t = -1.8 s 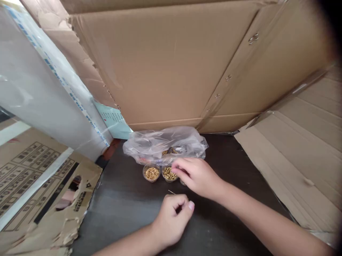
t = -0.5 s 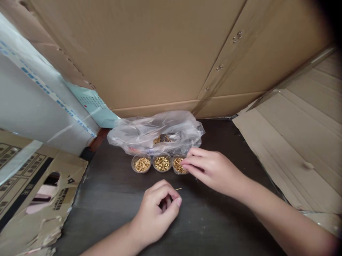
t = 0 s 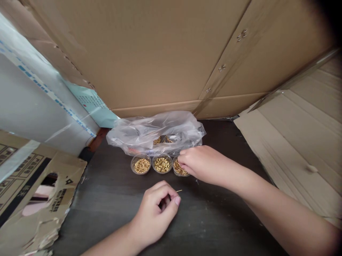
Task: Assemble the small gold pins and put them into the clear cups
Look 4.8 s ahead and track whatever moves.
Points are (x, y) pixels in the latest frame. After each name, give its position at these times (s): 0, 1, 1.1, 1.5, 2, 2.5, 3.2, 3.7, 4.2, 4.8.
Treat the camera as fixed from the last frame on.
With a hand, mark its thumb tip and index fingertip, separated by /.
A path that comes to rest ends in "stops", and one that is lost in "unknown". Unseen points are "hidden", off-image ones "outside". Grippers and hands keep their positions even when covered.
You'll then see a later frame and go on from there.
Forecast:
small gold pin barrel: hidden (185, 187) (184, 188) (187, 190) (189, 192) (188, 190) (191, 198) (192, 199) (194, 202) (194, 202)
small gold pin tip: hidden (188, 188) (187, 189) (190, 190) (193, 190) (191, 190) (192, 199) (195, 197) (195, 200) (196, 201)
left hand: (178, 197)/(178, 206) (183, 185)/(185, 192) (182, 185)/(184, 193) (184, 188)/(186, 193) (187, 192)/(189, 197) (185, 191)/(188, 194) (188, 194)/(189, 204) (190, 198)/(190, 207) (193, 202)/(192, 211) (192, 202)/(192, 211)
right hand: (186, 163)/(189, 169) (192, 191)/(190, 191) (192, 191)/(189, 192) (191, 191)/(189, 191) (197, 190)/(195, 191) (197, 190)/(192, 195) (194, 200)/(203, 207) (196, 195)/(211, 207) (196, 197)/(212, 209) (197, 199)/(212, 208)

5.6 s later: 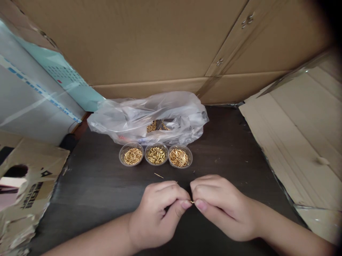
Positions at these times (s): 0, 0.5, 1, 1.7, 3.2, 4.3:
small gold pin tip: (194, 203) (191, 197) (193, 201) (186, 203) (184, 208) (186, 205)
left hand: (190, 202)/(187, 212) (184, 197)/(187, 205) (183, 201)/(185, 211) (181, 196)/(178, 210) (180, 201)/(180, 218) (181, 201)/(183, 213)
right hand: (195, 204)/(215, 214) (192, 196)/(209, 208) (198, 204)/(200, 217) (190, 203)/(202, 218) (188, 207)/(190, 225) (187, 203)/(188, 209)

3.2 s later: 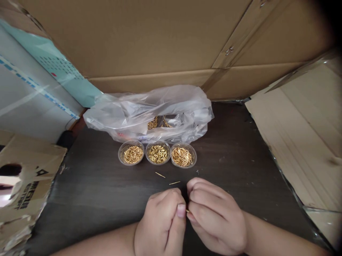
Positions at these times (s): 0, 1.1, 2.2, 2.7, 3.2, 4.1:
small gold pin barrel: hidden hidden (191, 196) hidden hidden (182, 206)
small gold pin tip: (188, 211) (189, 208) (195, 196) (205, 205) (181, 200) (185, 206)
left hand: (183, 204)/(183, 223) (185, 204)/(186, 217) (189, 198)/(193, 201) (189, 206)/(187, 221) (179, 198)/(174, 202) (180, 208)/(179, 212)
right hand: (192, 211)/(194, 229) (191, 206)/(192, 212) (200, 197)/(210, 208) (207, 204)/(230, 227) (186, 201)/(185, 207) (189, 206)/(199, 218)

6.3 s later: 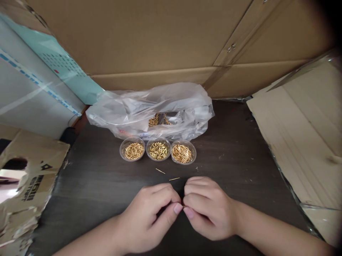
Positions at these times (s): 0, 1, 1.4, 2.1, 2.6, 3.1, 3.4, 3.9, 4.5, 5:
small gold pin barrel: hidden (180, 201) (180, 203) (181, 207) (183, 211) (184, 214) (184, 214) (185, 215) (182, 209) hidden
small gold pin tip: (184, 207) (184, 201) (184, 203) (184, 209) (186, 211) (187, 214) (188, 214) (188, 215) (185, 209) hidden
left hand: (178, 206)/(176, 215) (177, 203)/(181, 205) (177, 204)/(181, 206) (178, 206)/(178, 213) (180, 210)/(179, 217) (182, 216)/(181, 222) (183, 216)/(180, 221) (181, 215)/(180, 223) (180, 212)/(177, 223) (181, 202)/(173, 216)
right hand: (186, 206)/(194, 218) (187, 202)/(194, 215) (186, 205)/(200, 217) (190, 210)/(199, 221) (192, 213)/(204, 225) (191, 216)/(209, 227) (191, 216)/(209, 227) (190, 216)/(210, 226) (189, 211)/(204, 226) (187, 206)/(198, 223)

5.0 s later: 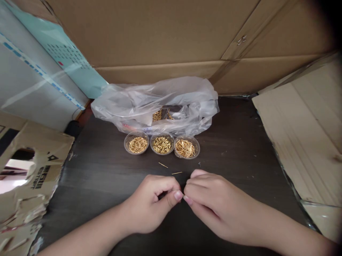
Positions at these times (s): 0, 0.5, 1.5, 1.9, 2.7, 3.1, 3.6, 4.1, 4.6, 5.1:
small gold pin tip: hidden hidden (185, 192) hidden hidden hidden hidden (190, 195) (191, 196) hidden
left hand: (184, 194)/(176, 206) (182, 189)/(174, 202) (184, 188)/(180, 202) (174, 178)/(176, 193) (178, 182)/(176, 197) (179, 184)/(172, 202) (178, 186)/(170, 199) (182, 197)/(188, 196) (183, 198)/(187, 200) (178, 189)/(185, 191)
right hand: (189, 198)/(200, 213) (188, 193)/(194, 207) (190, 193)/(195, 206) (203, 183)/(211, 195) (198, 183)/(203, 194) (199, 184)/(204, 194) (198, 183)/(204, 194) (194, 196)/(193, 202) (194, 197)/(196, 207) (190, 187)/(196, 195)

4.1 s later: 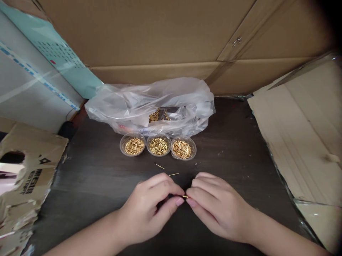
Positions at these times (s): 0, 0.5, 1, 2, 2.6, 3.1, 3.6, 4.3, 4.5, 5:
small gold pin barrel: (183, 197) (184, 199) hidden hidden (182, 189) hidden hidden hidden hidden hidden
thin assembled gold pin: (174, 174) (174, 174) (174, 174) (174, 174) (174, 174) (174, 174) (172, 161) stops
left hand: (178, 200)/(185, 198) (180, 200)/(183, 203) (175, 191)/(181, 193) (170, 184)/(176, 184) (182, 195)/(186, 193) (182, 234)/(184, 235) (183, 243)/(185, 238) (184, 248)/(188, 244) (183, 245)/(187, 243) (187, 250)/(192, 248)
right hand: (191, 198)/(189, 204) (191, 199)/(193, 209) (187, 188)/(193, 196) (187, 189)/(189, 196) (189, 197)/(188, 195) (192, 175)/(188, 181) (178, 169)/(172, 169) (168, 170)/(170, 173) (168, 168)/(169, 170) (125, 143)/(124, 149)

